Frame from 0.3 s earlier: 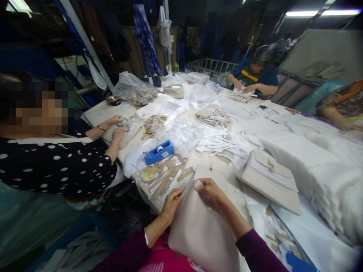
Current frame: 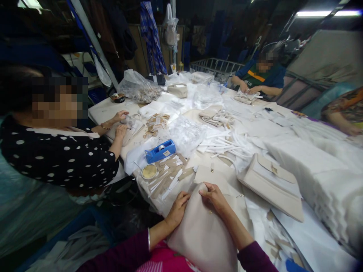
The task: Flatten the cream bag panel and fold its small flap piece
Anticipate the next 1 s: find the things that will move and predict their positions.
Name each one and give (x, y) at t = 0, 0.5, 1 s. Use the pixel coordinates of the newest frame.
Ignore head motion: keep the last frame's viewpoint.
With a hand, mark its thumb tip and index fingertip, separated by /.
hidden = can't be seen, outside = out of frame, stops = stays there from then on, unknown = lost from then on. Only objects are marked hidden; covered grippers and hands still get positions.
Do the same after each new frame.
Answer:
left hand: (191, 201)/(196, 197) (194, 217)/(194, 203) (185, 202)/(194, 201)
right hand: (200, 192)/(202, 194) (199, 189)/(201, 192) (199, 186)/(200, 184)

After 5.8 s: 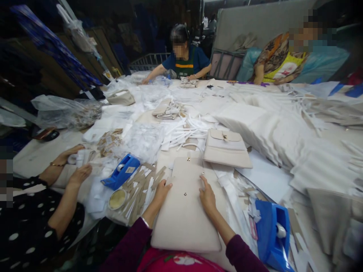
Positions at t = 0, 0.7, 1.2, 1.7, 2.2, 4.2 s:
right hand: (204, 192)/(201, 178) (190, 193)/(193, 182) (192, 190)/(195, 181) (199, 183)/(201, 177) (238, 187)/(233, 187) (277, 169)/(273, 168)

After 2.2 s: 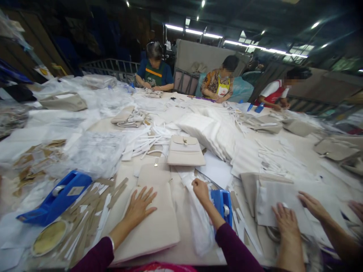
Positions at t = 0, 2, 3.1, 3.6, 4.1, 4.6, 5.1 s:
translucent white tissue sheet: hidden (218, 171) (209, 177) (150, 201) (143, 198) (144, 201) (149, 203)
left hand: (153, 207)/(157, 193) (155, 205)/(158, 192) (156, 212)/(158, 196) (147, 196)/(146, 190) (124, 188)/(134, 186) (130, 195)/(129, 184) (144, 189)/(147, 187)
right hand: (196, 184)/(193, 185) (222, 164)/(220, 164) (204, 171)/(206, 174) (157, 194)/(155, 194) (147, 203)/(143, 194) (145, 206)/(142, 193) (149, 198)/(149, 188)

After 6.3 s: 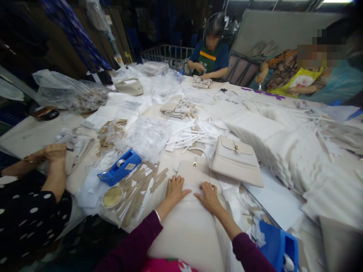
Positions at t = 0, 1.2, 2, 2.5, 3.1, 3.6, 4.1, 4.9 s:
cream flap handbag: (186, 219) (186, 219) (186, 219) (186, 219) (186, 219) (188, 217) (187, 218) (186, 231)
translucent white tissue sheet: (190, 206) (191, 203) (196, 200) (190, 206) (192, 206) (194, 206) (193, 205) (195, 203)
thin white foam strip: hidden hidden (198, 143) (194, 183) (195, 185) (197, 187) (199, 186) (187, 174)
left hand: (190, 190)/(184, 183) (191, 194)/(190, 185) (193, 197)/(189, 183) (192, 196)/(188, 185) (191, 195)/(191, 184) (191, 195)/(191, 189) (191, 196)/(193, 189) (187, 198)/(188, 190)
right hand: (196, 192)/(200, 190) (204, 191)/(199, 191) (200, 148)/(198, 147) (198, 183)/(195, 183) (192, 188)/(193, 187) (198, 165)/(198, 161) unknown

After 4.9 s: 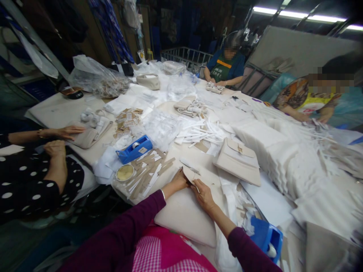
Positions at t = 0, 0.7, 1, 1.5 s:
cream flap handbag: (188, 206) (187, 211) (186, 217) (186, 228)
translucent white tissue sheet: (196, 190) (199, 199) stops
left hand: (190, 184)/(192, 178) (186, 205)/(192, 204) (186, 211)/(195, 210) (185, 212)/(195, 212)
right hand: (193, 186)/(192, 187) (193, 194)/(192, 194) (195, 193)/(196, 197) (191, 194)/(195, 196)

